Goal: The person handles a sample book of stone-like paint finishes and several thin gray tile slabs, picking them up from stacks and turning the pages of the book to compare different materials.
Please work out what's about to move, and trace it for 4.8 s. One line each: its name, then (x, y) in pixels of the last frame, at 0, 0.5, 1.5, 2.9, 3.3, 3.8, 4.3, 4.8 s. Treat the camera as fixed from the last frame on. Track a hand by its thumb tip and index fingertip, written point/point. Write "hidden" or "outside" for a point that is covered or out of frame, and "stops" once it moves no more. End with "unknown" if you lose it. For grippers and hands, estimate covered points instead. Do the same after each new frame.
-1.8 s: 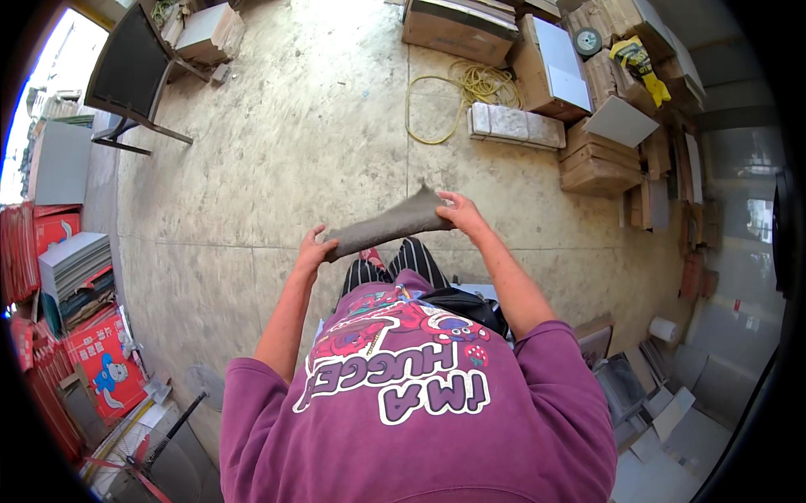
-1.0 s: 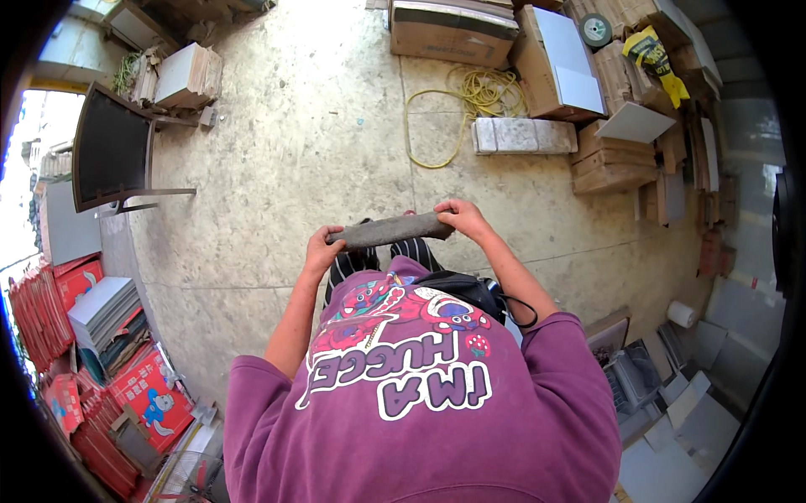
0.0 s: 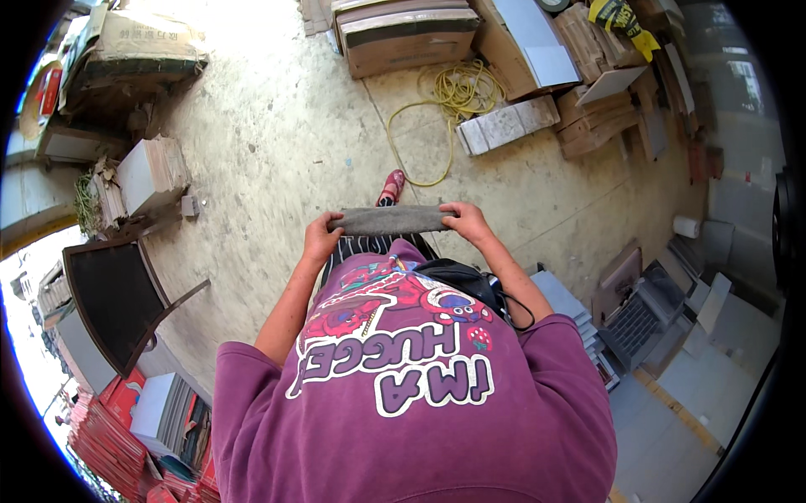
gray cloth: (393, 220) (395, 161) (373, 63) outside (427, 1) (346, 19) outside outside
left hand: (339, 231)/(339, 217) (340, 177)/(338, 168) (324, 58)/(324, 54) outside outside (317, 1)/(318, 3) outside outside
right hand: (444, 221)/(441, 208) (448, 163)/(446, 158) (428, 79)/(430, 78) (485, 12)/(487, 13) (426, 23)/(427, 23) (356, 38)/(355, 38) (430, 20)/(429, 20) (453, 18)/(455, 18)

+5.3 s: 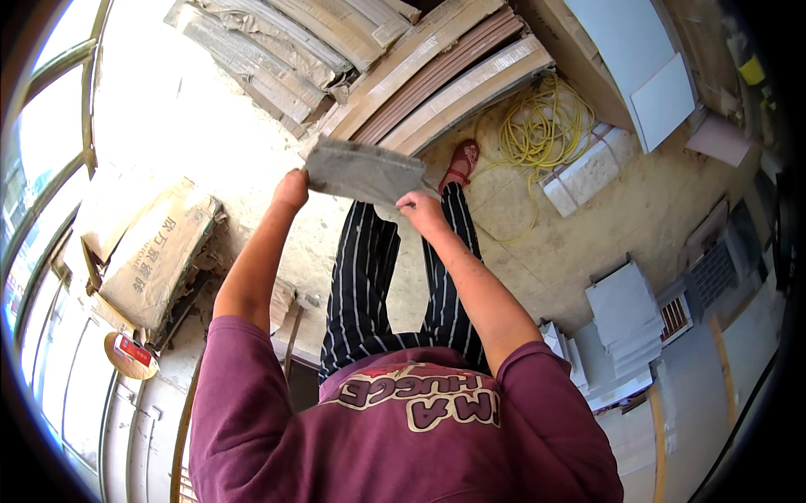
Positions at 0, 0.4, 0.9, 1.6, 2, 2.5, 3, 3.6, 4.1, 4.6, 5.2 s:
gray cloth: (365, 174) (378, 212) (391, 232) (390, 243) (393, 241) (391, 236) (416, 248) (446, 268) (435, 294) (451, 334) (513, 360)
left hand: (302, 183)/(305, 181) (322, 228)/(324, 228) (341, 253)/(340, 251) (344, 270)/(342, 267) (344, 273)/(342, 266) (332, 269)/(333, 261) (365, 275)/(358, 267) (389, 289)/(386, 277) (378, 302)/(376, 291) (405, 329)/(402, 322) (490, 362)/(489, 357)
right hand: (402, 209)/(400, 205) (427, 228)/(424, 221) (444, 240)/(442, 232) (451, 240)/(450, 231) (458, 237)/(455, 224) (474, 237)/(472, 224) (483, 244)/(487, 232) (505, 282)/(508, 271) (476, 318)/(480, 308) (483, 348)/(488, 340) (524, 366)/(526, 362)

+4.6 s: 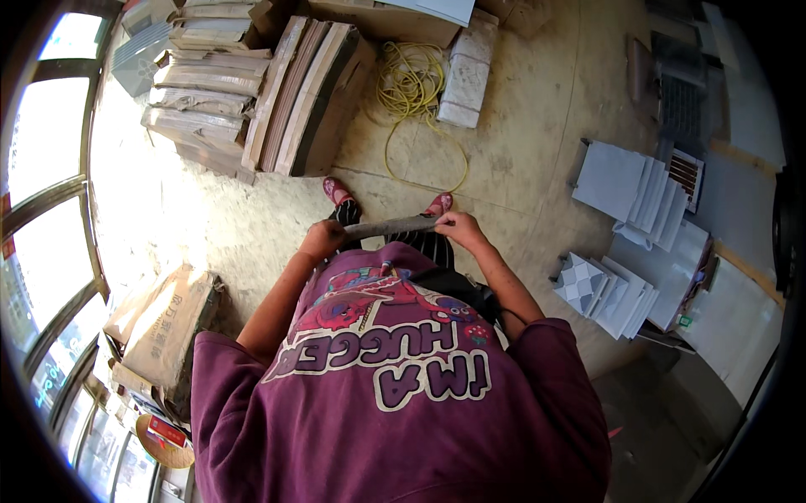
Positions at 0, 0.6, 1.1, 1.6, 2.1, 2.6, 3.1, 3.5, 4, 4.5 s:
gray cloth: (390, 226) (495, 245) (530, 219) (567, 183) (591, 143) (601, 116) (596, 74) (599, 66) (610, 46) (613, 41)
left hand: (343, 236)/(340, 233) (464, 250)/(461, 248) (503, 221)/(500, 216) (538, 186)/(535, 184) (568, 145)/(563, 143) (588, 129)/(582, 126) (584, 93)/(577, 91) (582, 72)/(576, 78) (602, 45)/(597, 49) (611, 39)/(608, 41)
right hand: (436, 230)/(439, 223) (519, 251)/(519, 249) (556, 235)/(555, 231) (595, 193)/(593, 190) (616, 148)/(613, 147) (620, 113)/(617, 111) (620, 77)/(615, 72) (614, 54)/(612, 56) (624, 47)/(621, 48) (625, 43)/(623, 44)

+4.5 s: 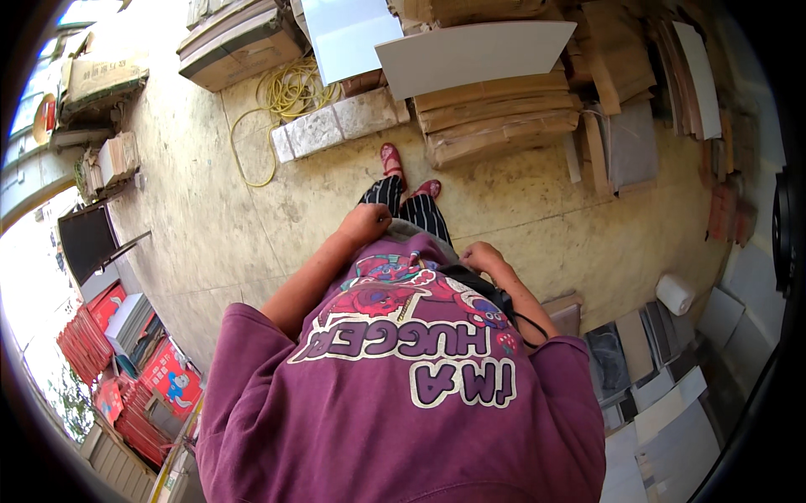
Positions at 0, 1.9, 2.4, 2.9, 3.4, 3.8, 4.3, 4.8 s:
gray cloth: (423, 235) (485, 131) (433, 51) (432, 67) (473, 47) (538, 33) (542, 64) (447, 84)
left hand: (388, 221)/(387, 219) (442, 153)/(435, 142) (384, 62)/(385, 54) (388, 79)/(385, 77) (431, 45)/(424, 45) (505, 28)/(500, 29) (512, 65)/(508, 66) (399, 90)/(399, 90)
right hand: (462, 263)/(463, 262) (535, 137)/(533, 127) (482, 41)/(481, 36) (473, 58)/(472, 53) (518, 36)/(516, 31) (579, 20)/(578, 15) (577, 69)/(577, 65) (486, 86)/(485, 82)

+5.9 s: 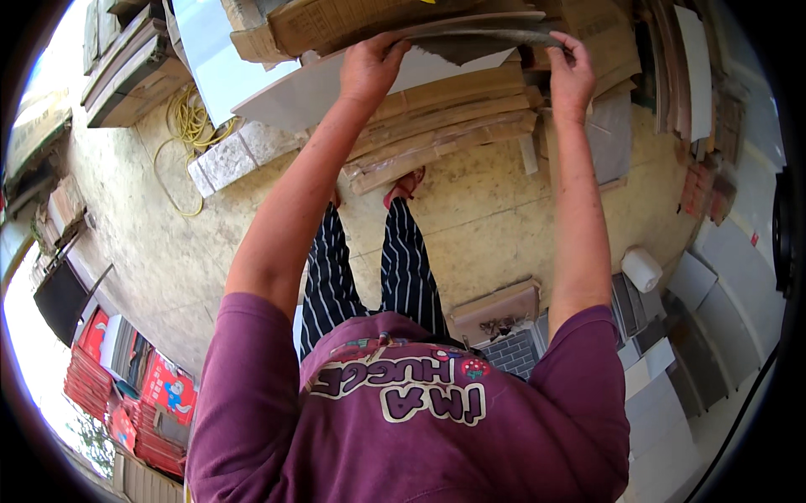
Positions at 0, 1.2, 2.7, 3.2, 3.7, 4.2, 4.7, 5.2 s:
gray cloth: (476, 43) (476, 99) (513, 144) (409, 134) (354, 197) (554, 118) (330, 214) (382, 212)
left hand: (403, 45)/(400, 38) (418, 66)/(414, 58) (497, 100)/(492, 94) (350, 134)/(345, 130) (332, 150)/(329, 148) (505, 101)/(502, 94) (287, 213)/(284, 214) (328, 240)/(327, 235)
right hand: (550, 45)/(553, 35) (531, 126)/(535, 118) (527, 186)/(529, 181) (408, 205)/(409, 200) (402, 211)/(401, 203) (541, 179)/(544, 175) (370, 256)/(367, 250) (422, 237)/(422, 228)

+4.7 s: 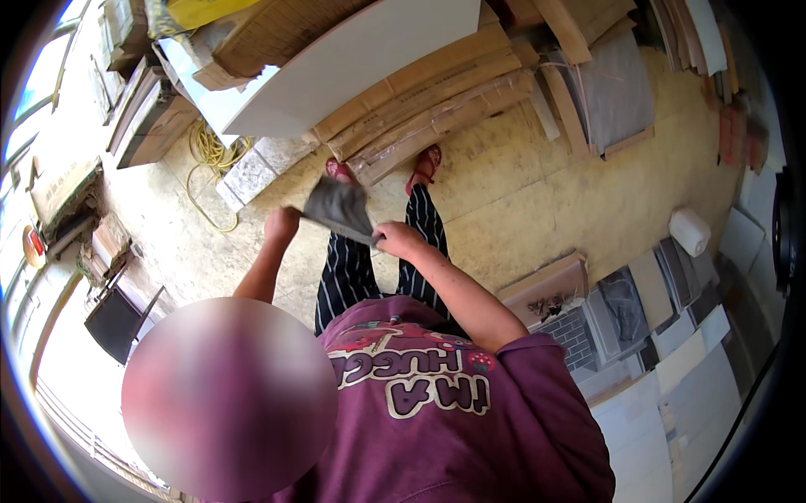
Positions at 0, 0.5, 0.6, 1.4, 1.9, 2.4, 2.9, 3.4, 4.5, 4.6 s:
gray cloth: (338, 207) (385, 198) (383, 196) (378, 195) (389, 185) (413, 201) (393, 203) (329, 217) (371, 242) (374, 240)
left hand: (299, 212)/(297, 214) (336, 232)/(336, 228) (337, 230)/(337, 226) (349, 226)/(350, 222) (390, 221)/(388, 213) (415, 234)/(416, 228) (408, 240)/(408, 233) (332, 253)/(335, 247) (343, 282)/(344, 275) (340, 277)/(340, 270)
right hand: (379, 243)/(377, 237) (430, 218)/(430, 209) (430, 214)/(431, 205) (421, 209)/(424, 202) (402, 194)/(407, 205) (407, 209)/(420, 217) (408, 215)/(418, 220) (344, 225)/(355, 225) (410, 232)/(416, 223) (423, 229)/(428, 220)

